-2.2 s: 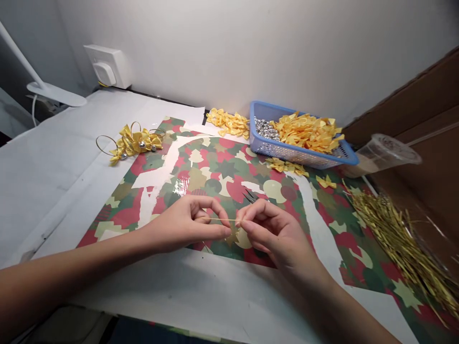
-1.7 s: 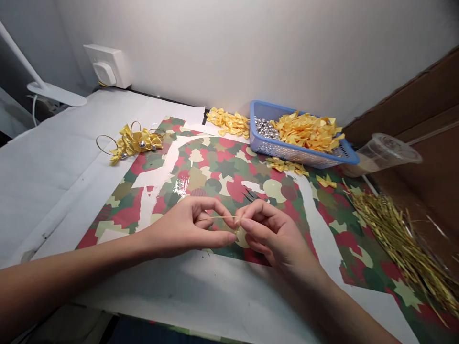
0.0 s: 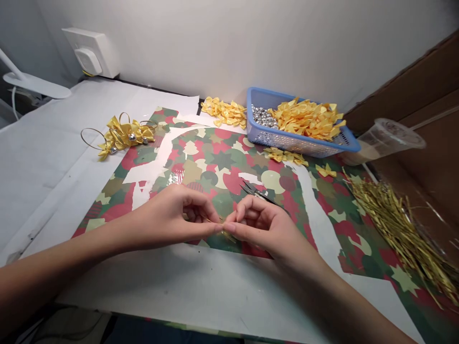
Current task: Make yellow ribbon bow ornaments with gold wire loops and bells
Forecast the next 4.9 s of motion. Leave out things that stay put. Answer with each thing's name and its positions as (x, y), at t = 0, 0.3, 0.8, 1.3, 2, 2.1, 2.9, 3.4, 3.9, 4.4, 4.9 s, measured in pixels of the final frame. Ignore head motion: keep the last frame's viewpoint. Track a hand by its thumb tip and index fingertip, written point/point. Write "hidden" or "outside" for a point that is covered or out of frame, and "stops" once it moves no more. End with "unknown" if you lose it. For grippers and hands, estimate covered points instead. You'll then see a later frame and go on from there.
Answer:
thin gold wire strand: (222, 223) (221, 220) (220, 224) (223, 235) (225, 229) (225, 230) (226, 236) (225, 237) (225, 237) (225, 230) (227, 228)
left hand: (224, 231)/(217, 236) (222, 223)/(217, 232) (222, 228)/(217, 239) (220, 237)/(215, 245) (221, 229)/(217, 235) (221, 229)/(218, 235) (221, 238)/(218, 244) (225, 240)/(215, 244) (222, 241)/(214, 244) (226, 227)/(228, 206) (225, 233)/(223, 233)
right hand: (226, 226)/(242, 223) (229, 217)/(233, 217) (234, 228)/(223, 229) (229, 238)/(226, 241) (229, 231)/(232, 236) (229, 231)/(232, 236) (230, 233)/(230, 240) (231, 239)/(233, 245) (234, 235)/(239, 241) (230, 229)/(236, 234) (228, 230)/(232, 233)

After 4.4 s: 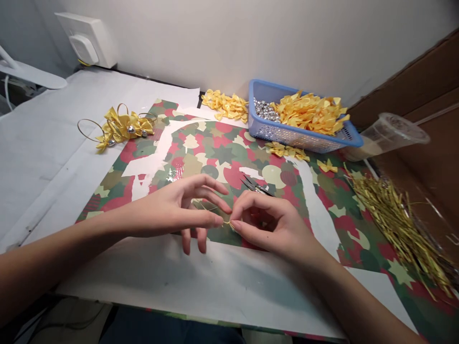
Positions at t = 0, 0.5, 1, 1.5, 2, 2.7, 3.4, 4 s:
left hand: (226, 220)/(228, 199) (224, 225)/(223, 226) (224, 224)/(220, 227) (225, 216)/(219, 222) (223, 219)/(217, 221) (225, 221)/(216, 224) (224, 223)/(217, 225) (226, 228)/(220, 229)
right hand: (230, 222)/(236, 226) (228, 222)/(231, 226) (228, 220)/(232, 224) (235, 221)/(229, 211) (238, 217)/(233, 218) (236, 222)/(231, 218) (234, 219)/(232, 214) (231, 222)/(230, 220)

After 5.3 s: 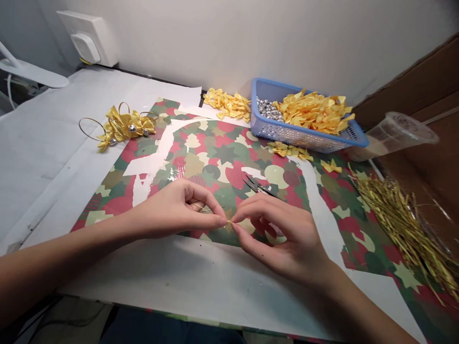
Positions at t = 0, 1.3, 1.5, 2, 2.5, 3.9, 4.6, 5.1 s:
thin gold wire strand: (229, 222) (226, 226) (225, 227) (225, 229) (228, 231) stops
left hand: (224, 224)/(220, 229) (218, 232)/(215, 235) (220, 232)/(216, 234) (220, 235)/(217, 235) (223, 233)/(219, 237) (224, 229)/(221, 236) (232, 235)/(228, 240) (230, 231)/(228, 237)

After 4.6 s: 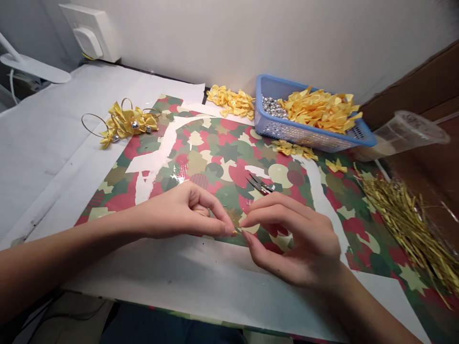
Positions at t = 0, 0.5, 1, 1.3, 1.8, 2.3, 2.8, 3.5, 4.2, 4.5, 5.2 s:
thin gold wire strand: (236, 231) (235, 230) (235, 227) (234, 225) (233, 222) (232, 223) (229, 228) (237, 266) (231, 273) (229, 255) hidden
left hand: (236, 233)/(232, 239) (234, 230)/(232, 235) (234, 230)/(231, 233) (230, 228)/(229, 232) (226, 227)/(224, 229) (228, 227)/(225, 227) (224, 231)/(219, 234) (229, 265)/(224, 267) (230, 293)/(210, 285) (234, 282)/(208, 266) (227, 220)/(204, 217)
right hand: (246, 228)/(244, 231) (244, 227)/(242, 235) (243, 225)/(240, 233) (245, 224)/(242, 231) (247, 222)/(245, 230) (243, 226)/(242, 220) (238, 227)/(240, 233) (246, 280)/(262, 284) (255, 308)/(266, 288) (262, 300)/(267, 270) (314, 53)/(303, 62)

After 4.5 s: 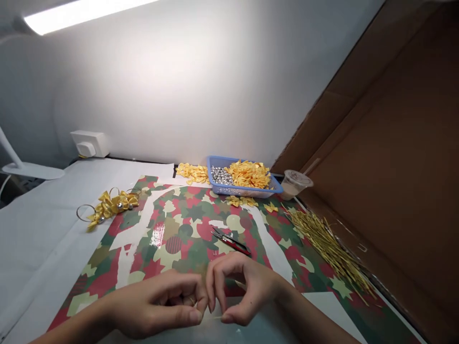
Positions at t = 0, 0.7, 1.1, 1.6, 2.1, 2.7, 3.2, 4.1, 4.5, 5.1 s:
thin gold wire strand: (214, 317) hidden hidden hidden hidden hidden hidden outside stops
small silver bell: hidden hidden hidden (229, 158) (201, 258) (182, 247) hidden hidden hidden (193, 246)
yellow ribbon bow: hidden hidden hidden hidden hidden hidden (164, 230) (151, 259) (150, 264) (194, 238)
left hand: (205, 321)/(191, 320) (197, 274)/(186, 278) (185, 265)/(183, 277) (181, 259)/(185, 273) (186, 267)/(188, 279) (188, 307)/(190, 319) outside (151, 217)/(150, 216) (158, 218)/(156, 219) (189, 242)/(191, 245)
right hand: (225, 332)/(232, 312) (234, 160)/(232, 161) (214, 178)/(214, 177) (223, 160)/(223, 158) (198, 259)/(198, 250) (171, 189)/(175, 183) (169, 225)/(163, 221) (166, 242)/(169, 246) (157, 257)/(164, 257) (196, 240)/(202, 245)

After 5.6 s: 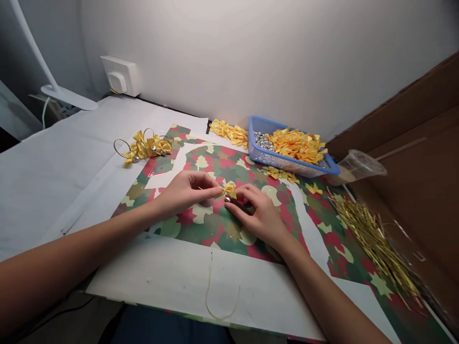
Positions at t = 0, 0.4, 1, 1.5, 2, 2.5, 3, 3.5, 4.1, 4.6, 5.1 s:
thin gold wire strand: (207, 300) (207, 300) (207, 300) (207, 300) (214, 298) (227, 283) (236, 268) (242, 265) (243, 264) (243, 268) (243, 269)
yellow ribbon bow: (229, 190) (226, 189) (231, 188) (228, 183) (229, 194) (228, 204) (244, 248) (245, 244) (245, 244) (248, 247) (247, 248)
left hand: (225, 191)/(218, 196) (222, 189)/(219, 185) (230, 194)/(229, 189) (225, 186)/(224, 185) (218, 192)/(222, 196) (220, 200)/(223, 204) (224, 236)/(231, 253) (226, 235)/(239, 254) (229, 236)/(237, 256) (234, 234)/(244, 250) (236, 234)/(237, 247)
right hand: (229, 201)/(229, 202) (230, 206)/(229, 208) (233, 198)/(232, 197) (226, 210)/(229, 213) (222, 247)/(223, 250) (238, 232)/(238, 237) (258, 229)/(260, 233) (257, 236)/(251, 243) (259, 237)/(251, 248) (259, 239)/(250, 251) (257, 240)/(248, 251)

